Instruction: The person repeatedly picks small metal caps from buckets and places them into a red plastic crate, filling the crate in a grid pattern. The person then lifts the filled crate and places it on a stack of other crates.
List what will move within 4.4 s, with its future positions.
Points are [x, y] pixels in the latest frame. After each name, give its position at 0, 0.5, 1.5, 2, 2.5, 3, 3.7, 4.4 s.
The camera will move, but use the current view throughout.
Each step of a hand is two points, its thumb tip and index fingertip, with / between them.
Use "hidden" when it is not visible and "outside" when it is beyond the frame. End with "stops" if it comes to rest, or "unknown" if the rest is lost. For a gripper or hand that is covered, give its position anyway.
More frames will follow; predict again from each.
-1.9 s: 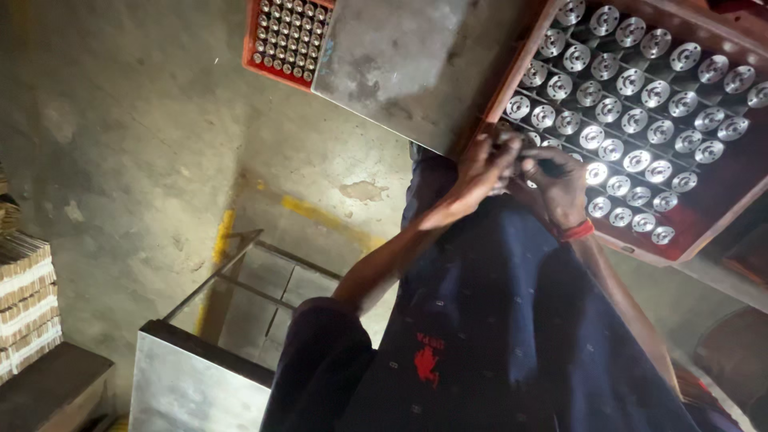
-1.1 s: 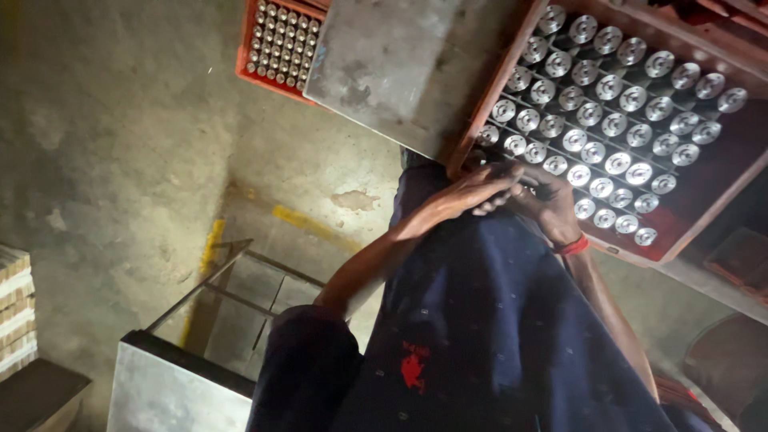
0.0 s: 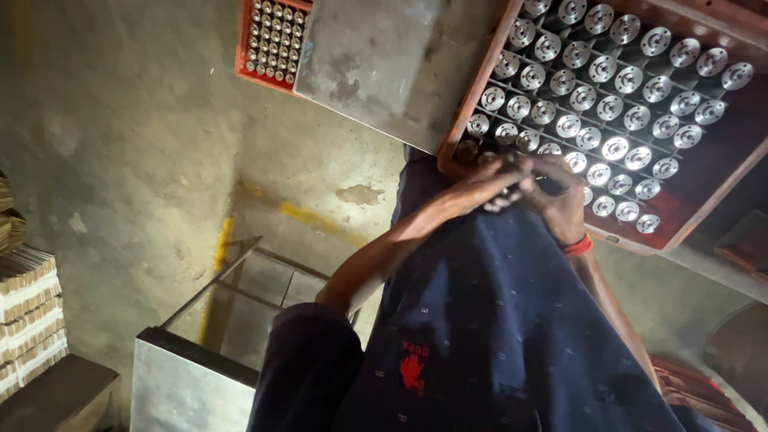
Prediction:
handful of small dark caps: [505, 192] [489, 168] [511, 167] [523, 177] [534, 180] [529, 174] [552, 183] [585, 210]
left hand: [528, 169]/[526, 177] [493, 142]/[502, 149] [523, 152]/[537, 153] [536, 152]/[544, 164] [549, 164]/[554, 162] [530, 144]/[544, 162] [562, 162]/[567, 166] [605, 205]/[623, 189]
right hand: [520, 183]/[525, 162] [540, 183]/[544, 178] [556, 183]/[556, 176] [585, 192]/[597, 180] [581, 192]/[592, 182] [590, 210]/[601, 210] [625, 212]/[642, 202] [608, 214]/[611, 194]

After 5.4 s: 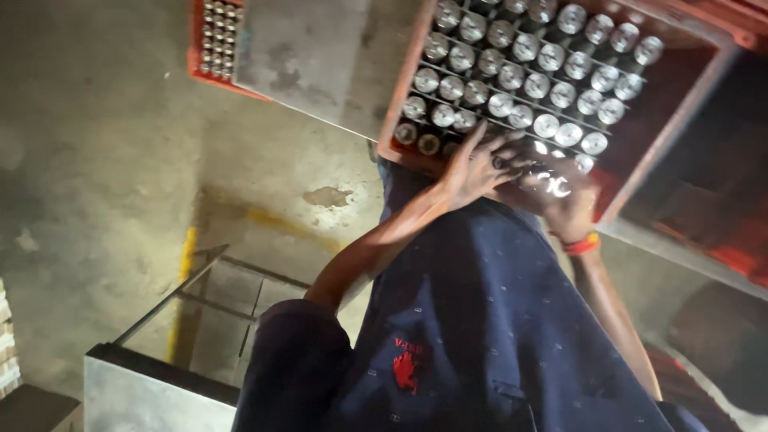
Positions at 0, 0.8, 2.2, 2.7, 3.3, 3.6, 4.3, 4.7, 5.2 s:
handful of small dark caps: hidden hidden outside [414, 133] [433, 125] [429, 126] [437, 119] [414, 112] [432, 114]
left hand: [481, 123]/[524, 134] [356, 84]/[375, 81] outside [408, 109]/[417, 125] [431, 92]/[439, 118] [422, 91]/[433, 123] [438, 92]/[445, 119] [406, 82]/[420, 95] [430, 84]/[441, 109]
right hand: [528, 178]/[537, 158] [444, 101]/[446, 92] [520, 124]/[524, 115] [453, 104]/[458, 98] [442, 112]/[445, 86] [463, 78]/[469, 70] [450, 95]/[449, 80] [477, 10]/[484, 4] [471, 57]/[474, 57]

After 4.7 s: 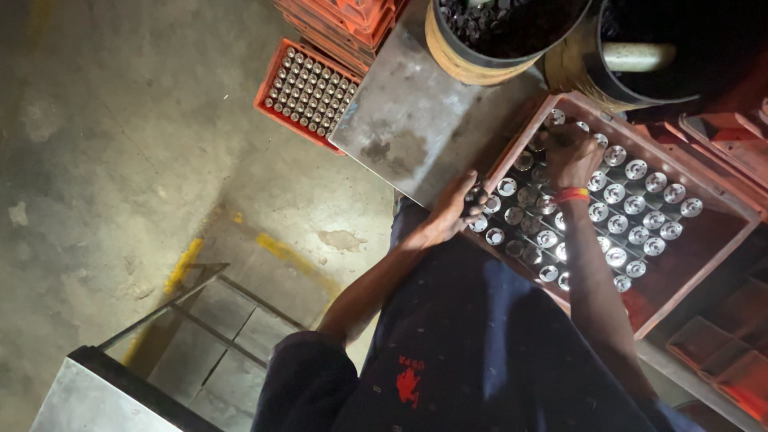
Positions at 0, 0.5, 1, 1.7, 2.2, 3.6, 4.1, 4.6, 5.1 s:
handful of small dark caps: [473, 198] [487, 203] [481, 199] [479, 205] [496, 217] [484, 200] [480, 197] [497, 209] [478, 194]
small dark metal cap: hidden [533, 173] [563, 117] [553, 120] stops
small dark metal cap: hidden hidden hidden hidden hidden hidden hidden [515, 197] [579, 130]
left hand: [472, 172]/[481, 185] [491, 178]/[496, 201] [481, 171]/[493, 183] [485, 184]/[490, 191] [510, 211]/[516, 199] [495, 179]/[501, 184] [477, 176]/[489, 181] [509, 191]/[512, 191] [450, 154]/[507, 159]
right hand: [544, 131]/[551, 128] [533, 167]/[534, 167] [560, 113]/[568, 112] [513, 231]/[513, 219] [512, 217]/[509, 209] [547, 166]/[554, 163] [560, 158]/[567, 155] [519, 198]/[515, 187] [581, 123]/[586, 121]

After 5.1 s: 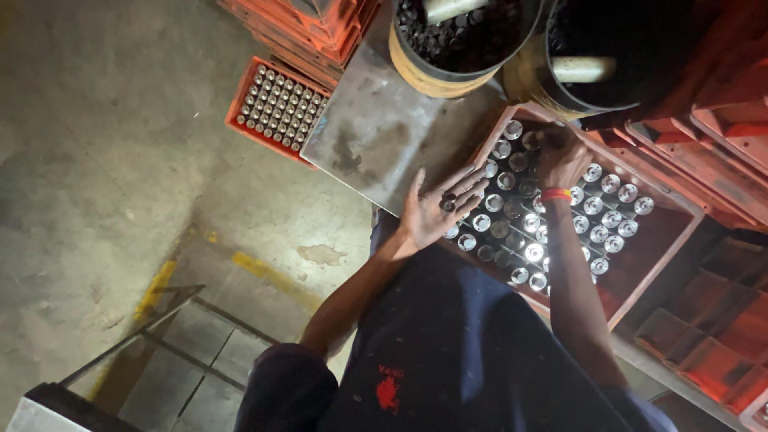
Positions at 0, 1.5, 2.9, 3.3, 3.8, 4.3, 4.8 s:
handful of small dark caps: [449, 202] [463, 217] hidden hidden hidden hidden hidden
handful of small dark caps: hidden hidden hidden hidden [439, 13] [456, 140] [467, 232]
left hand: [420, 165]/[474, 167] [444, 186]/[489, 188] [457, 69]/[469, 33] outside outside unknown
right hand: [542, 131]/[545, 129] [504, 221]/[510, 211] [545, 269]/[551, 268] [543, 276]/[555, 266] [536, 267]/[543, 261] [542, 265]/[549, 257] [515, 244]/[521, 236]

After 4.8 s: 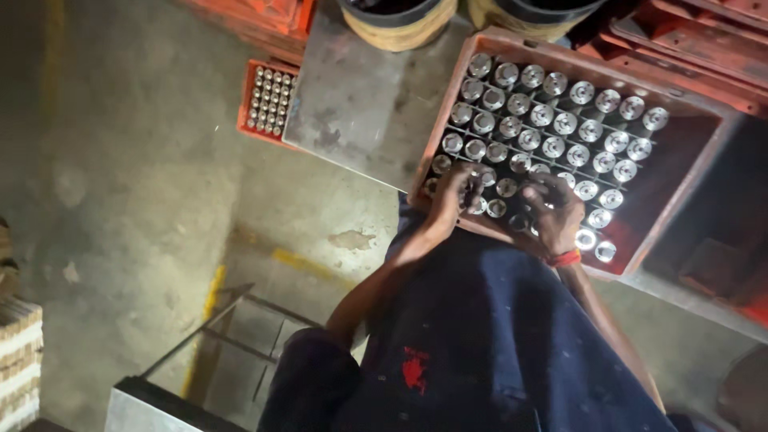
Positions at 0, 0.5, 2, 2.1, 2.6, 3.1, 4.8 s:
handful of small dark caps: [469, 190] [489, 200] [472, 181] [476, 179] [478, 172] [484, 178] hidden
left hand: [469, 168]/[481, 173] [490, 189]/[501, 185] [478, 163]/[489, 165] [478, 161]/[493, 154] [465, 154]/[482, 156] [487, 160]/[495, 155] [458, 79]/[463, 66]
right hand: [521, 194]/[528, 184] [516, 195]/[516, 182] [519, 115]/[526, 111] [523, 119]/[528, 114] [533, 106]/[539, 100] [501, 156]/[497, 145] [574, 131]/[577, 129]

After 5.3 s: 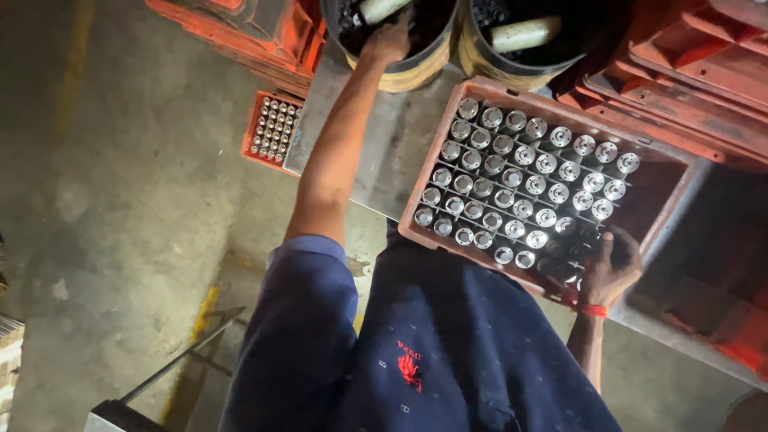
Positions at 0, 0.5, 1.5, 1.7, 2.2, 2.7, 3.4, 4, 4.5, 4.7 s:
handful of small dark caps: hidden hidden [472, 209] [475, 207] [472, 203] [465, 205] [470, 219] [495, 232] [488, 231] [510, 239]
right hand: [607, 234]/[609, 227] [576, 219]/[581, 212] [531, 141]/[542, 135] [528, 141]/[537, 138] [518, 170]/[523, 163] [548, 116]/[558, 113] [526, 235]/[532, 228] [523, 235]/[527, 227] [540, 233]/[548, 225] [532, 245]/[535, 228]

